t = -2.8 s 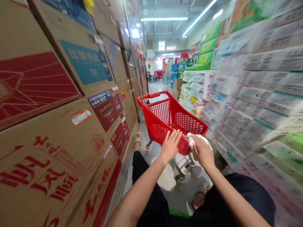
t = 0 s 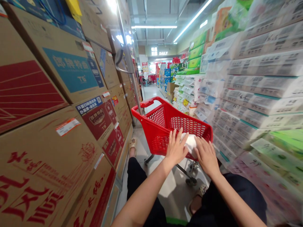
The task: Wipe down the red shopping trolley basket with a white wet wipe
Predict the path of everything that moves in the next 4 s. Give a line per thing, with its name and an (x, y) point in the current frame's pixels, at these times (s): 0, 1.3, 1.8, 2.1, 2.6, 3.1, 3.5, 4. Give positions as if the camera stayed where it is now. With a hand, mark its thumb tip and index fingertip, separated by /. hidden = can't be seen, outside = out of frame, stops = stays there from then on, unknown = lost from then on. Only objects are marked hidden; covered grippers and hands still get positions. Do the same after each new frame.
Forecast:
white wet wipe: (190, 143) (181, 141) (176, 137) (179, 130) (165, 128) (181, 134) (180, 135) (168, 129)
left hand: (187, 146)/(190, 133) (180, 142)/(187, 137) (176, 139)/(180, 132) (173, 131)/(174, 125) (168, 133)/(172, 129) (179, 142)/(186, 136) (184, 144)/(188, 135) (172, 138)/(176, 130)
right hand: (197, 149)/(196, 137) (192, 150)/(194, 141) (190, 150)/(194, 141) (192, 151)/(194, 142) (191, 151)/(193, 140) (193, 151)/(194, 141) (190, 150)/(193, 141) (194, 150)/(196, 140)

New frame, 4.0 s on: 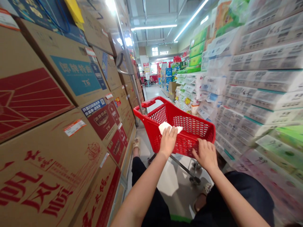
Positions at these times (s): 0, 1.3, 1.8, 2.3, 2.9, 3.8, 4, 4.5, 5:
white wet wipe: (169, 128) (157, 124) (165, 128) (158, 124) (162, 127) (175, 133) (176, 134) (175, 136) (169, 134)
left hand: (173, 136)/(177, 129) (160, 132)/(164, 124) (170, 136)/(173, 128) (164, 131)/(166, 125) (167, 135)/(170, 128) (176, 142)/(182, 134) (174, 142)/(182, 135) (180, 147)/(186, 139) (172, 142)/(178, 134)
right hand: (195, 148)/(197, 138) (189, 148)/(189, 136) (187, 148)/(188, 136) (186, 148)/(188, 136) (183, 149)/(185, 135) (192, 147)/(193, 147) (189, 147)/(190, 147) (184, 147)/(186, 147) (184, 147)/(186, 147)

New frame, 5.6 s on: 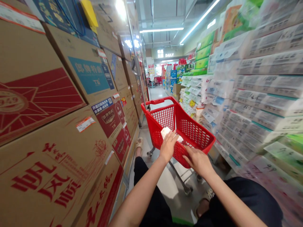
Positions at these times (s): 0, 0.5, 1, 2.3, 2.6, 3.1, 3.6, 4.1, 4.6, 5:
white wet wipe: (169, 134) (181, 141) (174, 138) (188, 144) (190, 146) (183, 152) (192, 151) (193, 150) (196, 147) (187, 150)
left hand: (172, 141)/(179, 136) (184, 153)/(192, 146) (181, 151)/(183, 138) (178, 147)/(183, 136) (175, 148)/(181, 136) (168, 148)/(174, 136) (186, 160)/(186, 144) (188, 158)/(186, 143) (173, 153)/(176, 141) (179, 160)/(182, 143)
right hand: (185, 154)/(185, 148) (188, 155)/(194, 157) (185, 152)/(187, 142) (194, 150)/(189, 141) (197, 152)/(191, 144) (189, 157)/(185, 150) (193, 155)/(188, 147) (195, 152)/(194, 152) (199, 151)/(194, 144) (194, 154)/(185, 146)

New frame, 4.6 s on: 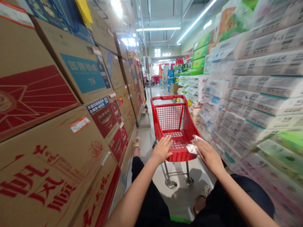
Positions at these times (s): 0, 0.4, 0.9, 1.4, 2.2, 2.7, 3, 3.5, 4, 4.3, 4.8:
red shopping trolley: (174, 128) (176, 128) (177, 129) (173, 128) (174, 127) (171, 129) (171, 129) (171, 128) (179, 127) (183, 126) (189, 128)
white wet wipe: (194, 146) (184, 149) (187, 150) (185, 144) (191, 145) (186, 147) (184, 138) (178, 137) (179, 132) (180, 135) (177, 136)
left hand: (171, 152)/(174, 141) (177, 159)/(180, 142) (176, 160)/(181, 148) (170, 157)/(175, 144) (187, 161)/(189, 146) (178, 163)/(183, 149) (179, 161)/(183, 148) (166, 154)/(172, 147) (168, 146)/(164, 140) (175, 146)/(173, 135) (170, 144)/(170, 132)
right hand: (196, 150)/(192, 143) (191, 153)/(183, 145) (194, 154)/(188, 146) (190, 145)/(184, 141) (191, 144)/(187, 142) (186, 147)/(184, 145) (185, 136)/(182, 135) (178, 137)/(177, 137) (185, 138)/(181, 133) (180, 140)/(179, 132) (183, 142)/(177, 132)

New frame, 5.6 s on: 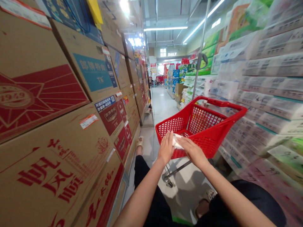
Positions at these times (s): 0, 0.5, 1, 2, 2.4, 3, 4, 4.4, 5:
white wet wipe: (178, 141) (178, 139) (185, 136) (202, 130) (201, 131) (196, 133) (196, 135) (200, 133) (190, 137)
left hand: (173, 145)/(173, 132) (172, 145)/(173, 132) (176, 144)/(180, 133) (176, 150)/(178, 137) (178, 151)/(179, 137) (181, 153)/(183, 139) (191, 154)/(194, 139) (192, 153)/(195, 139) (185, 155)/(186, 140)
right hand: (187, 149)/(177, 140) (188, 147)/(179, 138) (191, 142)/(184, 134) (213, 136)/(205, 128) (211, 137)/(203, 129) (207, 140)/(199, 131) (209, 142)/(200, 133) (212, 140)/(204, 131) (201, 146)/(192, 136)

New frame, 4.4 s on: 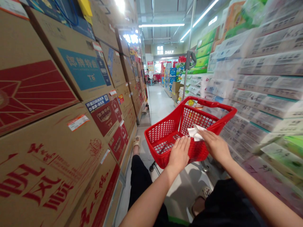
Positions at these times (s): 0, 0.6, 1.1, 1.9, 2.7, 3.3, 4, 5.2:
red shopping trolley: (188, 132) (189, 131) (190, 130) (195, 130) (197, 129) (198, 129) (195, 129) (187, 128)
white wet wipe: (196, 132) (185, 137) (183, 139) (198, 134) (184, 142) (180, 145) (177, 146) (162, 145)
left hand: (188, 153)/(190, 139) (181, 155)/(182, 140) (175, 154)/(176, 139) (178, 154)/(179, 141) (179, 153)/(178, 139) (177, 153)/(179, 140) (184, 156)/(182, 149) (158, 150)/(164, 143)
right hand: (207, 140)/(199, 131) (196, 145)/(187, 136) (193, 145)/(185, 136) (207, 142)/(200, 133) (194, 151)/(185, 140) (187, 155)/(180, 142) (187, 145)/(183, 137) (186, 145)/(180, 138)

